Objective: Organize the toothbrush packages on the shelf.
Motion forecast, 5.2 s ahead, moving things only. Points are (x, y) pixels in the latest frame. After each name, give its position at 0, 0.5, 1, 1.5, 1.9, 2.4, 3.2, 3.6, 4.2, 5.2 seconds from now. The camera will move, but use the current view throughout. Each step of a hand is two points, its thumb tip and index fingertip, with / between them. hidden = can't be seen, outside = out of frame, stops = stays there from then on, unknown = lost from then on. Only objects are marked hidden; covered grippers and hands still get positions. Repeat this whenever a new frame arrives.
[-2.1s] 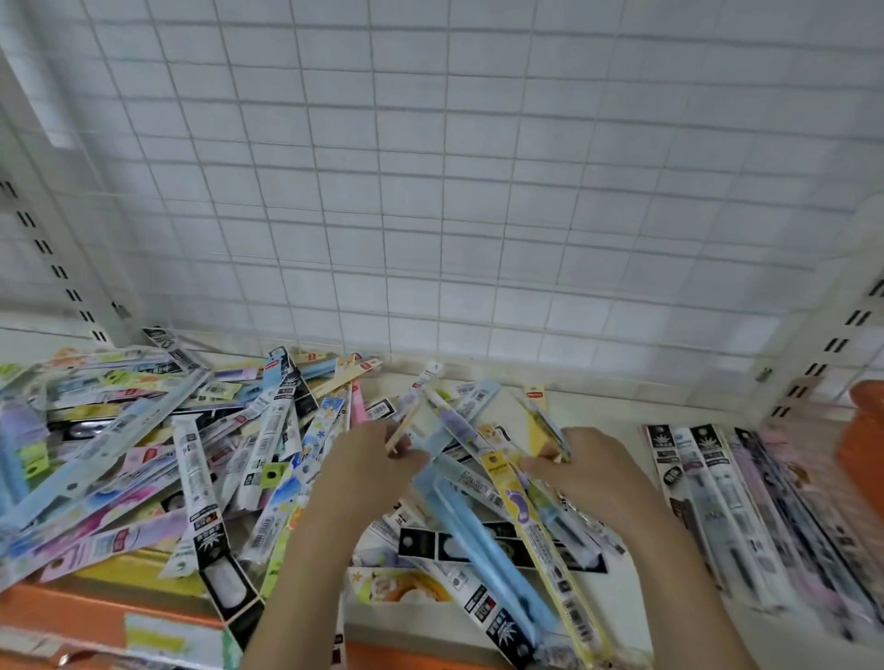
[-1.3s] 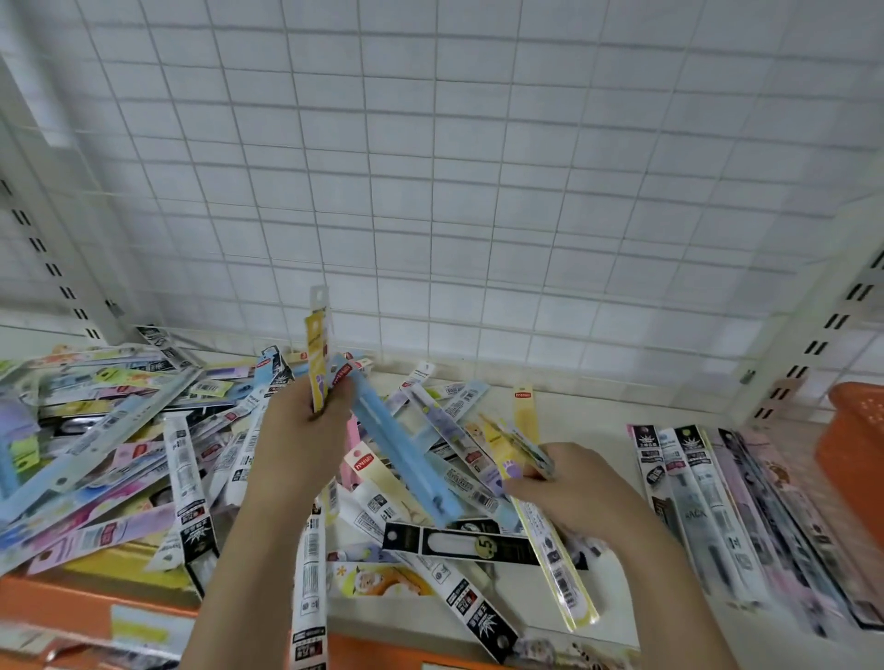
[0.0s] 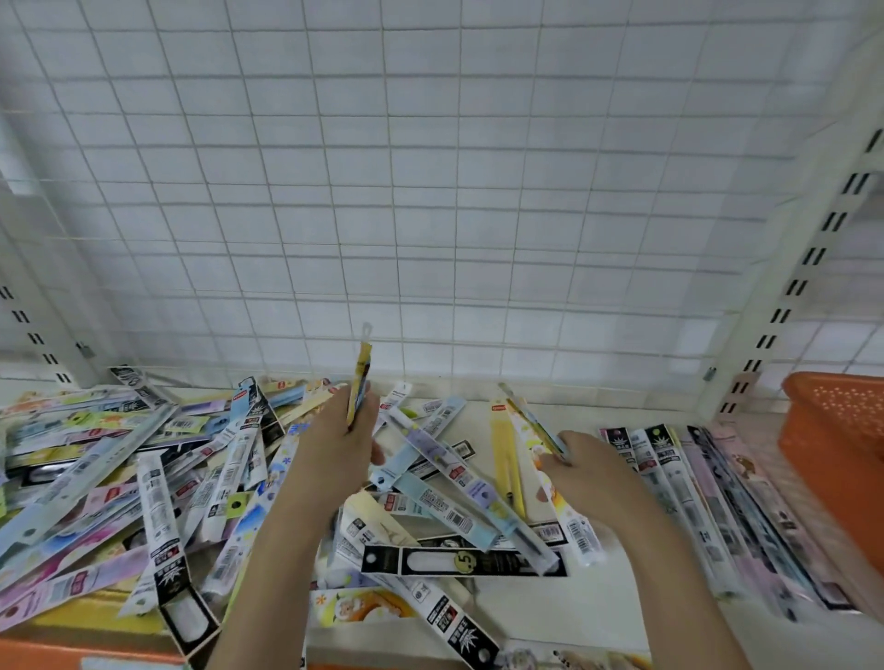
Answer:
bunch of white, yellow and purple packages: (358, 394) (437, 416) (450, 407) (355, 384) (371, 407) (441, 418) (439, 412) (365, 351) (306, 385) (205, 426)
bunch of yellow and light blue packages: (541, 435) (572, 445) (569, 435) (495, 440) (490, 441) (562, 407) (535, 400) (499, 412) (443, 422) (357, 452)
clear lavender package: (474, 486) (474, 486) (474, 486) (474, 486) (508, 486) hidden hidden hidden hidden hidden
black package with number 5: (463, 562) (463, 562) (463, 562) (463, 562) (463, 562) (463, 562) (463, 562) (463, 562) (463, 562) (424, 540)
left hand: (376, 392)/(380, 412) (423, 446)/(421, 445) (444, 411)/(423, 428) (348, 397)/(336, 422) (378, 435)/(342, 437) (422, 432)/(411, 431) (412, 424)/(407, 423) (367, 374)/(344, 400) (316, 408)/(295, 431) (212, 450)/(170, 484)
right hand: (540, 455)/(548, 470) (556, 480)/(586, 488) (566, 458)/(568, 476) (485, 472)/(509, 478) (487, 472)/(505, 474) (544, 441)/(577, 454) (538, 435)/(546, 446) (485, 449)/(517, 450) (423, 471)/(464, 464) (351, 494)/(386, 486)

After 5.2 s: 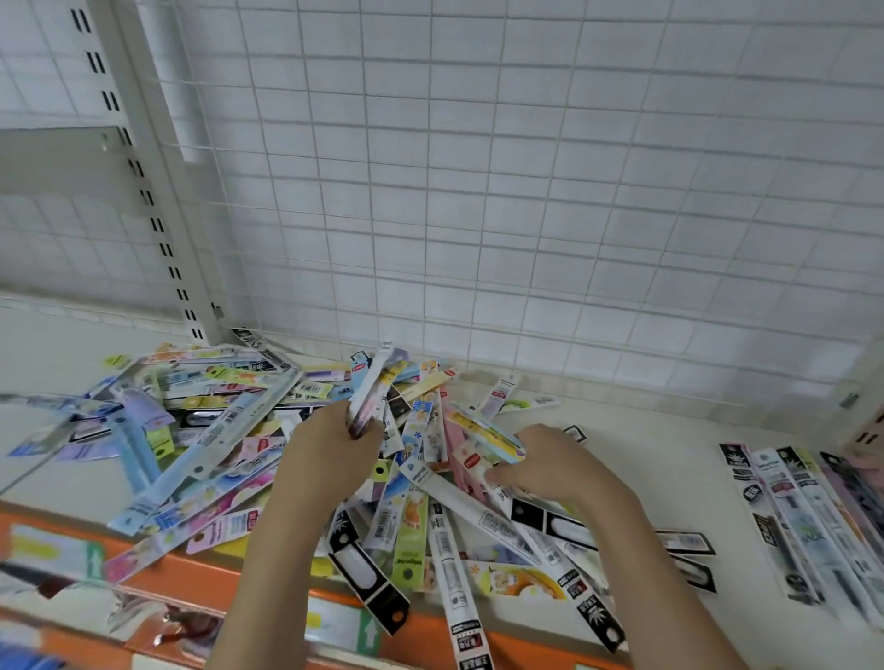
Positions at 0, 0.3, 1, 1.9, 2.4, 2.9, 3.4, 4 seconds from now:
bunch of white, yellow and purple packages: (372, 392) (388, 407) (419, 418) (479, 413) (428, 384) (432, 391) (558, 460) (530, 367)
bunch of yellow and light blue packages: (490, 435) (490, 417) (564, 390) (622, 436) (614, 423) (609, 418) (646, 424) (622, 415)
black package with number 5: (566, 529) (545, 497) (591, 481) (631, 497) (619, 484) (613, 488) hidden hidden
white package with black leaf label: (559, 569) (559, 569) (559, 569) (559, 569) (559, 569) (559, 569) (556, 521) hidden
left hand: (372, 416)/(347, 442) (382, 434)/(359, 456) (419, 447)/(394, 460) (482, 426)/(449, 455) (452, 394)/(443, 391) (435, 400)/(445, 429) (529, 479)/(520, 478) (522, 383)/(514, 398)
right hand: (485, 475)/(518, 472) (490, 454)/(512, 457) (559, 421)/(579, 435) (607, 476)/(634, 481) (593, 446)/(631, 466) (596, 442)/(594, 448) (622, 451)/(647, 467) (599, 446)/(625, 459)

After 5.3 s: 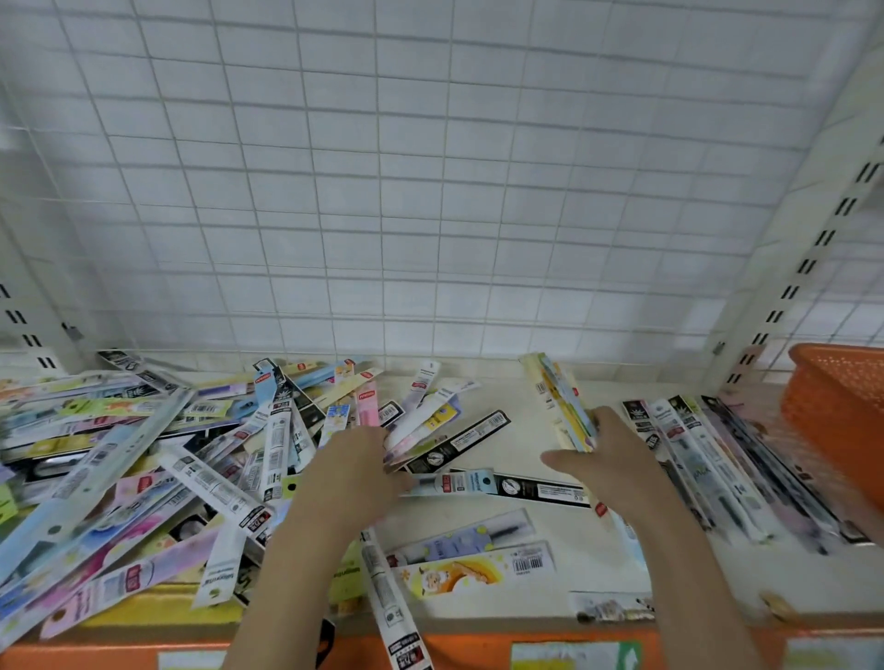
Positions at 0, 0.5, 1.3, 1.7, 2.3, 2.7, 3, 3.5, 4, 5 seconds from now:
bunch of white, yellow and purple packages: (418, 426) (447, 450) (399, 372) (346, 355) (294, 382) (317, 386) (337, 370) (454, 347) (484, 372) (682, 391)
bunch of yellow and light blue packages: (568, 410) (599, 421) (529, 448) (521, 404) (441, 433) (436, 439) (456, 434) (562, 362) (581, 361) (763, 408)
left hand: (411, 469)/(386, 473) (435, 473)/(408, 481) (398, 384)/(389, 425) (367, 371)/(363, 393) (311, 402)/(295, 441) (331, 406)/(324, 440) (356, 390)/(344, 380) (474, 383)/(448, 362) (510, 406)/(490, 387) (687, 418)/(699, 432)
right hand: (542, 451)/(572, 442) (578, 448)/(600, 465) (535, 477)/(555, 485) (520, 420)/(533, 416) (466, 458)/(461, 431) (457, 458)/(462, 446) (478, 459)/(491, 455) (548, 384)/(575, 386) (576, 406)/(600, 407) (753, 437)/(767, 383)

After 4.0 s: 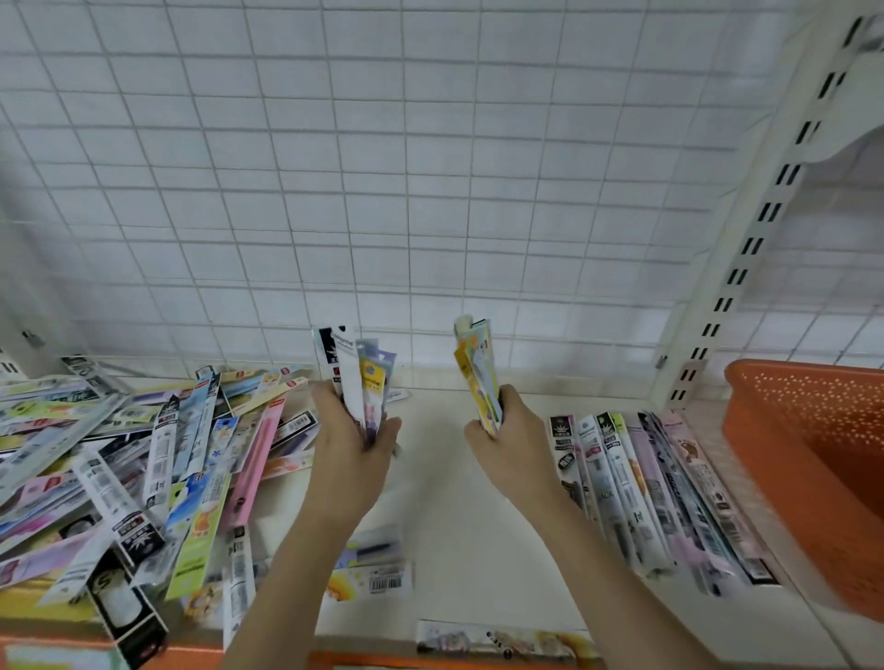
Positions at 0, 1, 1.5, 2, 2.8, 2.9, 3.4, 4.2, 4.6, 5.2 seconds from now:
bunch of white, yellow and purple packages: (359, 387) (571, 411) (609, 468) hidden hidden hidden hidden hidden hidden hidden
bunch of yellow and light blue packages: (481, 376) (679, 430) (679, 484) hidden hidden hidden hidden hidden hidden hidden
aligned stack of packages: (646, 493) (646, 493) (641, 496) (616, 488) (625, 478) stops
orange and white cartoon package: (507, 641) (507, 641) (507, 641) (507, 641) (507, 641) (507, 641) (546, 614) (380, 411) (313, 432) (344, 409)
left hand: (389, 422)/(360, 403) (579, 439)/(582, 455) (618, 456)/(618, 487) (595, 436)/(539, 423) (291, 493)/(290, 478) (282, 501)/(287, 483) (242, 561)/(254, 551) (89, 628)/(91, 641) (58, 597)/(66, 606) outside
right hand: (476, 422)/(494, 424) (660, 461)/(690, 402) (684, 431)/(677, 438) (671, 440)/(658, 440) (435, 603)/(446, 568) (438, 620)/(455, 581) (418, 623)/(452, 654) (293, 532)/(331, 542) (283, 531)/(294, 476) (251, 466)/(243, 524)

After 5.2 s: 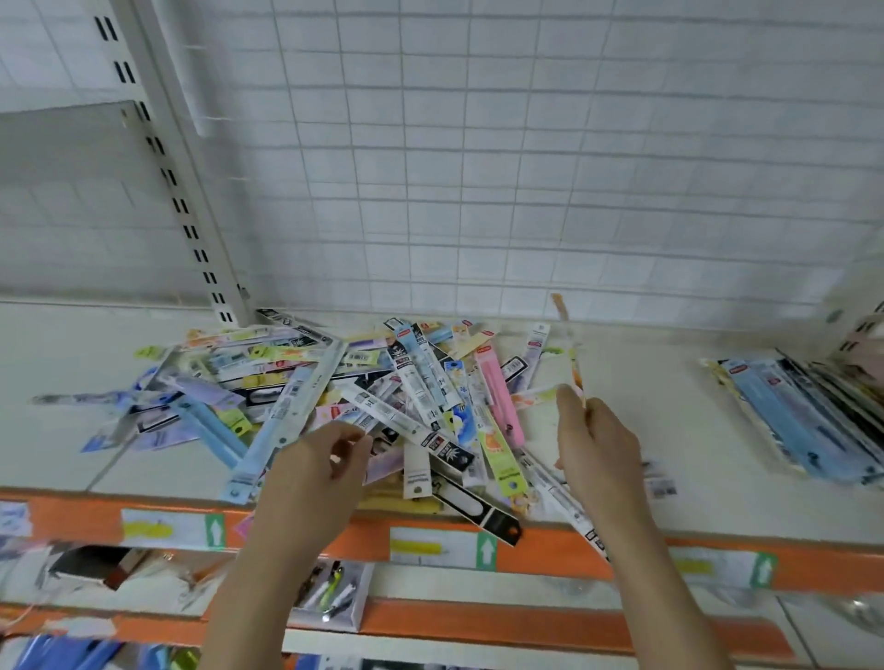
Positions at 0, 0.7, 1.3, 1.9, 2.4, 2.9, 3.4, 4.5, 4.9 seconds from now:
orange and white cartoon package: (570, 352) (554, 435) (575, 361) (573, 349) hidden hidden hidden hidden hidden
white package with black leaf label: (564, 500) (546, 472) (593, 399) (579, 358) hidden hidden hidden hidden hidden
bunch of black, white and blue packages: hidden hidden (427, 442) (413, 359) (372, 299) (414, 317) (429, 307) (436, 300) (457, 323)
bunch of black and orange packages: hidden hidden hidden hidden (571, 332) (547, 339) (539, 347) (548, 349) (568, 339)
left hand: (365, 433)/(372, 441) (396, 421)/(402, 430) (391, 425)/(408, 405) (438, 376)/(374, 374) (387, 338)/(383, 356) (422, 338)/(395, 354) (427, 340)/(416, 347) (440, 336)/(410, 335) (425, 346)/(424, 349)
right hand: (568, 390)/(564, 437) (537, 475)/(561, 474) (573, 386)/(595, 401) (568, 384)/(598, 389) (567, 351)/(591, 381) (555, 357)/(570, 373) (550, 362)/(569, 382) (555, 367)/(576, 389) (579, 365)/(570, 377)

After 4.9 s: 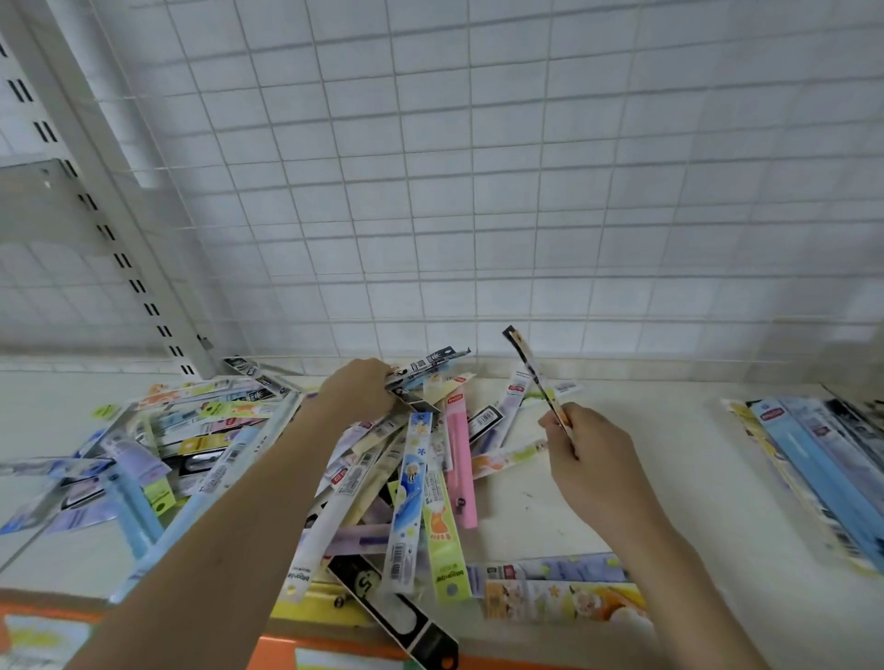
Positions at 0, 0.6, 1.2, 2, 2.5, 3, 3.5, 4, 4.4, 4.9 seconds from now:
pink package: (460, 459) (460, 459) (460, 459) (460, 459) (460, 459) (460, 459) (460, 459) (460, 459) (460, 459) (500, 457)
bunch of black, white and blue packages: (421, 369) (415, 325) (412, 415) (373, 397) (394, 420) (335, 438) (299, 468) (260, 473) (202, 455) (290, 423)
bunch of black and orange packages: (540, 387) (591, 398) (581, 449) (592, 458) (573, 514) (555, 476) (548, 512) (511, 437) (457, 390) (487, 373)
yellow and white cartoon package: (569, 602) (569, 602) (569, 602) (569, 602) (552, 563) hidden hidden hidden hidden hidden
purple-blue package: (552, 571) (552, 571) (552, 571) (552, 571) (552, 571) (552, 571) (536, 543) hidden hidden hidden
left hand: (386, 396)/(382, 401) (391, 350)/(381, 365) (424, 461)/(376, 487) (394, 422)/(390, 481) (398, 447)/(397, 501) (340, 469)/(342, 511) (331, 499)/(301, 559) (296, 493)/(263, 568) (228, 479)/(237, 512) (310, 446)/(286, 498)
right hand: (552, 420)/(546, 433) (606, 438)/(592, 449) (592, 480)/(624, 520) (602, 486)/(626, 528) (586, 564)/(606, 568) (565, 506)/(597, 508) (566, 549)/(606, 560) (507, 464)/(554, 479) (471, 426)/(497, 444) (505, 426)/(513, 438)

